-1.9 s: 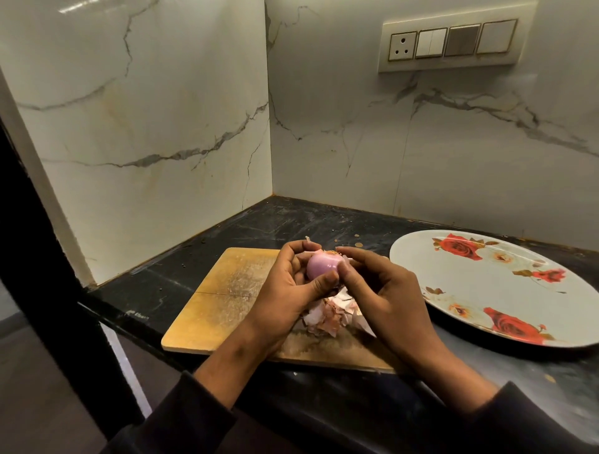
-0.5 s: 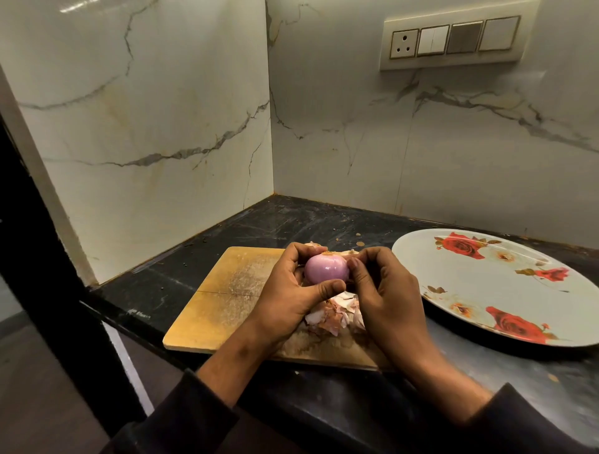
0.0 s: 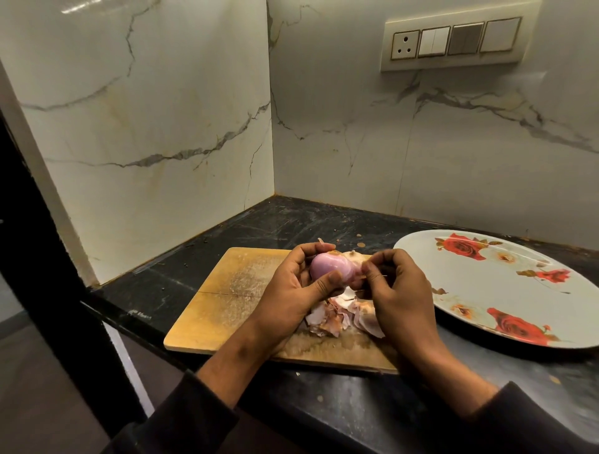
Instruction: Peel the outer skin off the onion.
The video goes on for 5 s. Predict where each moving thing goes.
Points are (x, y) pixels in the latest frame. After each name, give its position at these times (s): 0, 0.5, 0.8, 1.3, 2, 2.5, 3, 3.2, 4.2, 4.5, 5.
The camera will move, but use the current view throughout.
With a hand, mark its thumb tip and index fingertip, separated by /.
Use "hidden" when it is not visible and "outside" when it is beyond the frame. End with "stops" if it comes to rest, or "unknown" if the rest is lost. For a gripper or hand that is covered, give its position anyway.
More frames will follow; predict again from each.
left hand: (339, 277)/(334, 250) (325, 262)/(326, 246) (328, 267)/(323, 251) (337, 284)/(329, 241) (339, 284)/(332, 247) (328, 267)/(328, 241) (318, 255)/(334, 242) (323, 263)/(336, 240) (322, 261)/(332, 248) (324, 262)/(334, 251) (319, 259)/(332, 252)
right hand: (368, 263)/(367, 258) (340, 270)/(339, 248) (347, 268)/(344, 253) (344, 264)/(345, 249) (348, 274)/(352, 270) (354, 265)/(349, 250) (347, 265)/(349, 263) (356, 260)/(354, 257) (343, 271)/(351, 258) (352, 272)/(351, 264) (354, 272)/(353, 267)

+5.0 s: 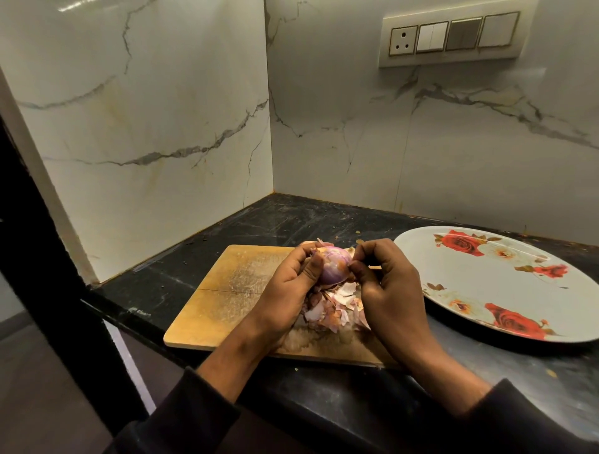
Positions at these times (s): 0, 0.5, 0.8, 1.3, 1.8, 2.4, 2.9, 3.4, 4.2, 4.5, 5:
left hand: (317, 256)/(330, 249) (313, 252)/(330, 252) (317, 240)/(336, 253) (314, 252)/(334, 258) (311, 249)/(325, 246) (314, 253)/(329, 242) (319, 255)/(340, 248) (312, 251)/(330, 243) (316, 251)/(334, 244) (318, 256)/(335, 243) (316, 257)/(337, 248)
right hand: (352, 269)/(351, 263) (344, 267)/(348, 253) (343, 268)/(346, 258) (335, 273)/(345, 264) (338, 269)/(340, 259) (343, 266)/(346, 248) (355, 265)/(351, 261) (355, 268)/(351, 267) (352, 270)/(348, 266) (355, 269)/(350, 265) (347, 271)/(347, 264)

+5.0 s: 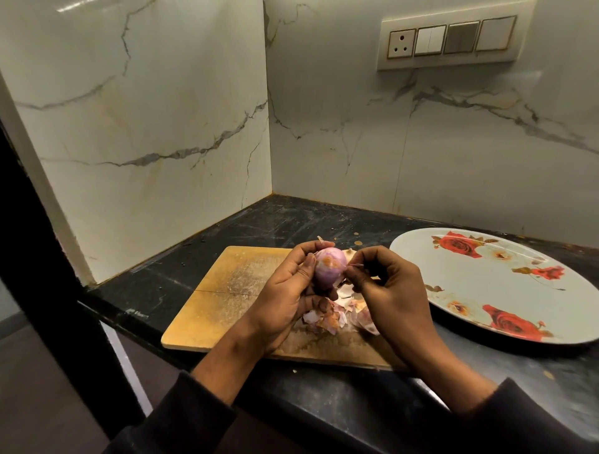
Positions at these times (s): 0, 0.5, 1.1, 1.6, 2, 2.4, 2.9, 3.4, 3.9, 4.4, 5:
left hand: (315, 259)/(335, 250) (320, 262)/(330, 242) (319, 262)/(324, 244) (328, 270)/(329, 242) (337, 284)/(331, 247) (341, 287)/(337, 253) (329, 272)/(331, 244) (339, 283)/(333, 247) (329, 270)/(329, 242) (310, 254)/(323, 236) (310, 252)/(325, 249)
right hand: (346, 273)/(346, 265) (349, 272)/(346, 267) (340, 268)/(343, 252) (344, 267)/(346, 261) (345, 267)/(342, 267) (343, 271)/(346, 277) (355, 264)/(353, 262) (353, 260)/(355, 264) (358, 261)/(364, 268) (353, 266)/(338, 270) (342, 268)/(337, 282)

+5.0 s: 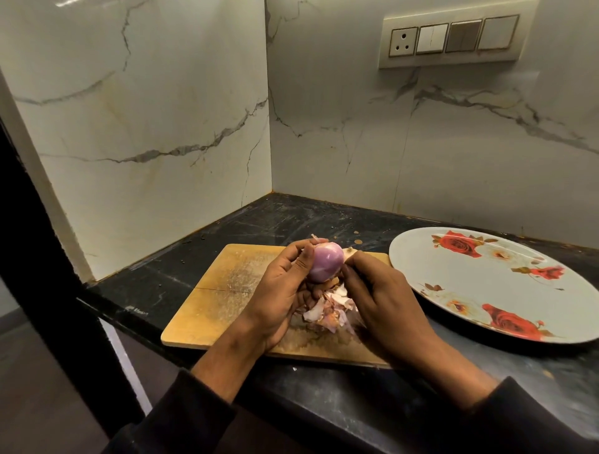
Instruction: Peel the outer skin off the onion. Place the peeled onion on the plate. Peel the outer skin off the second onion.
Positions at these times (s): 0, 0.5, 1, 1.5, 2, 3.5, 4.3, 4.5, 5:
peeled purple onion: (325, 261) (319, 252) (326, 256) (364, 248) (455, 253) (470, 270) stops
small reddish-brown onion: hidden hidden hidden hidden (315, 272) hidden (319, 272) (306, 263) (310, 252)
left hand: (310, 250)/(325, 247) (306, 245)/(318, 233) (315, 251)/(312, 239) (357, 252)/(353, 230) (446, 252)/(444, 234) (367, 244)/(358, 270) (332, 275)/(328, 250) (315, 261)/(311, 240) (310, 249)/(314, 231)
right hand: (342, 266)/(337, 280) (328, 277)/(330, 291) (329, 284)/(339, 253) (360, 270)/(368, 231) (444, 272)/(460, 242) (377, 260)/(375, 251) (337, 333)/(343, 267) (331, 324)/(333, 273) (333, 262)/(341, 235)

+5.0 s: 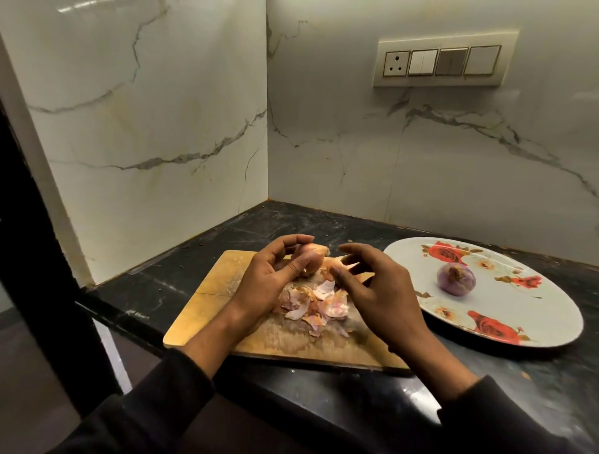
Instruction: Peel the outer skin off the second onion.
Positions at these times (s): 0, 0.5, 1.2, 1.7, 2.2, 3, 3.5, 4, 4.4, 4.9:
small reddish-brown onion: (308, 259) (341, 272) (324, 270) (326, 274) (313, 269) (320, 272) (324, 273) (329, 279) stops
left hand: (309, 257)/(313, 240) (339, 271)/(345, 255) (342, 263)/(340, 258) (329, 252)/(339, 265) (307, 236)/(329, 254) (313, 252)/(328, 257) (320, 257)/(325, 259) (343, 300)/(329, 267) (344, 301)/(332, 268) (336, 292)/(333, 263)
right hand: (331, 269)/(338, 244) (357, 265)/(354, 262) (340, 259)/(335, 283) (342, 262)/(338, 283) (338, 274)/(335, 296) (326, 292)/(329, 284) (339, 273)/(338, 266) (347, 271)/(342, 280) (348, 280)/(345, 283) (349, 270)/(345, 262)

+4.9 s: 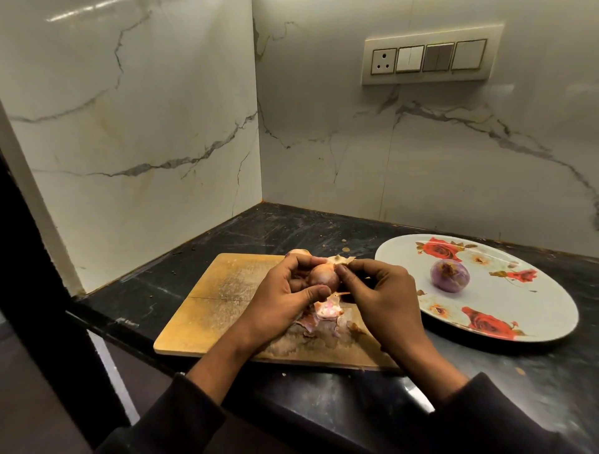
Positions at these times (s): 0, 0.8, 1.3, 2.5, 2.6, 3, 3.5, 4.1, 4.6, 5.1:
left hand: (326, 293)/(324, 263) (314, 269)/(324, 258) (318, 273)/(323, 253) (321, 275)/(331, 257) (323, 275)/(330, 252) (317, 272)/(326, 251) (318, 273)/(324, 253) (325, 287)/(326, 260) (327, 289)/(331, 259) (324, 281)/(321, 254)
right hand: (340, 270)/(335, 263) (344, 270)/(341, 271) (338, 279)/(334, 276) (335, 273)/(334, 277) (336, 273)/(334, 273) (340, 271)/(337, 270) (331, 267)/(329, 262) (333, 274)/(331, 269) (337, 275)/(334, 272) (342, 274)/(342, 272)

